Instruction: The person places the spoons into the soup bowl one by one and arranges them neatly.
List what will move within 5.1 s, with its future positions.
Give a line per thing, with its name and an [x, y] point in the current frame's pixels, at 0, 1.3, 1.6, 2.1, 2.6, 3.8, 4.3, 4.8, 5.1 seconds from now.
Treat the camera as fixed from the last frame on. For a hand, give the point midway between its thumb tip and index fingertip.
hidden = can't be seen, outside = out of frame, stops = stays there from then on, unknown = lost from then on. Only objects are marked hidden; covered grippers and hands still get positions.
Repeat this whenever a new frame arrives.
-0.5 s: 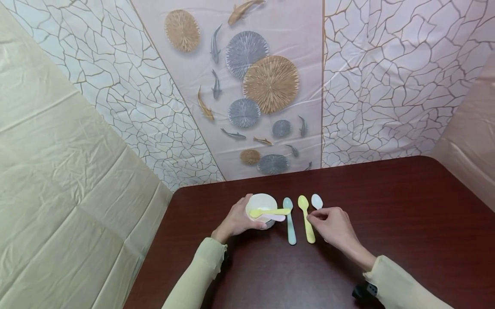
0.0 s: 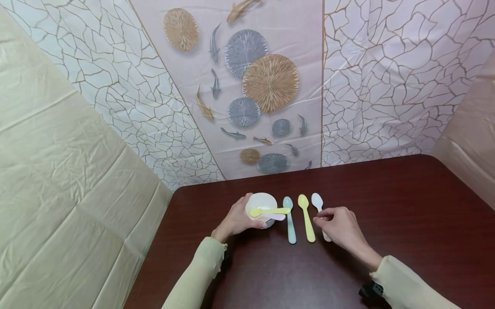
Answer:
right hand: [319, 217] [329, 226] [329, 227] [329, 229] [329, 231] [329, 231] [329, 230] stops

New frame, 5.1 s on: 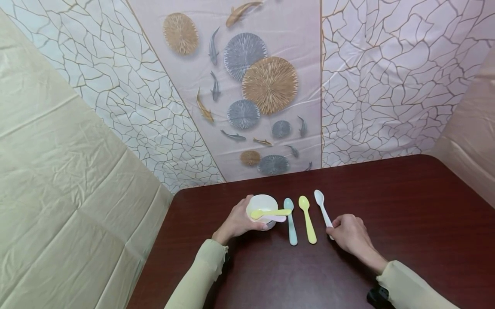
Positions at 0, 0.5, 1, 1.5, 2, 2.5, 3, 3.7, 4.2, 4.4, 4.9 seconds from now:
white plastic spoon: [324, 213] [326, 211] [327, 209] [330, 207] [330, 205] [328, 203] [324, 203] [317, 201] [311, 200] [308, 200] [299, 200]
right hand: [333, 229] [335, 226] [337, 224] [339, 221] [341, 216] [341, 213] [338, 211] [334, 207] [329, 206] [327, 205] [319, 204]

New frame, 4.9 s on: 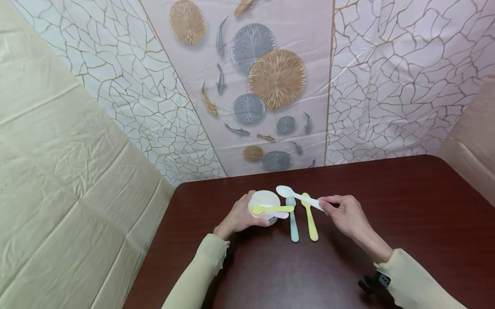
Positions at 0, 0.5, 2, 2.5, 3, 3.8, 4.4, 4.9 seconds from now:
white plastic spoon: [302, 197] [297, 198] [284, 201] [280, 202] [278, 203] [274, 205] stops
right hand: [323, 201] [318, 201] [302, 200] [300, 200] [295, 199] [289, 200] stops

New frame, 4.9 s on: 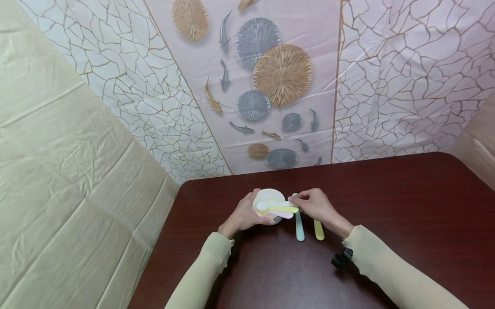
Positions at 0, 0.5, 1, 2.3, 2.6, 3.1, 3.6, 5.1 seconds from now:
right hand: [294, 200] [300, 198] [307, 198] [322, 220] [323, 225] stops

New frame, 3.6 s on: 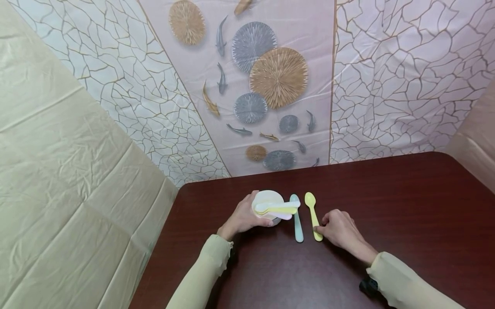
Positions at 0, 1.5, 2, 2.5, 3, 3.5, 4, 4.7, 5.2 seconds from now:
yellow plastic spoon: [313, 215] [312, 214] [310, 215] [310, 214] [310, 213] [313, 210] [315, 207] [316, 204] [316, 202]
right hand: [322, 229] [323, 229] [320, 230] [318, 230] [318, 229] [322, 223] [324, 220] [326, 215] [327, 213]

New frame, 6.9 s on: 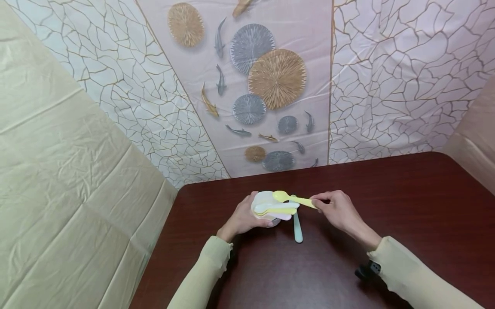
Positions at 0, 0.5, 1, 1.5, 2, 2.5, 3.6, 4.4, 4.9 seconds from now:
yellow plastic spoon: [297, 200] [286, 198] [280, 199] stops
right hand: [314, 199] [303, 196] [296, 195] [292, 196] [292, 197] [297, 194] [305, 209] [303, 223] [303, 229]

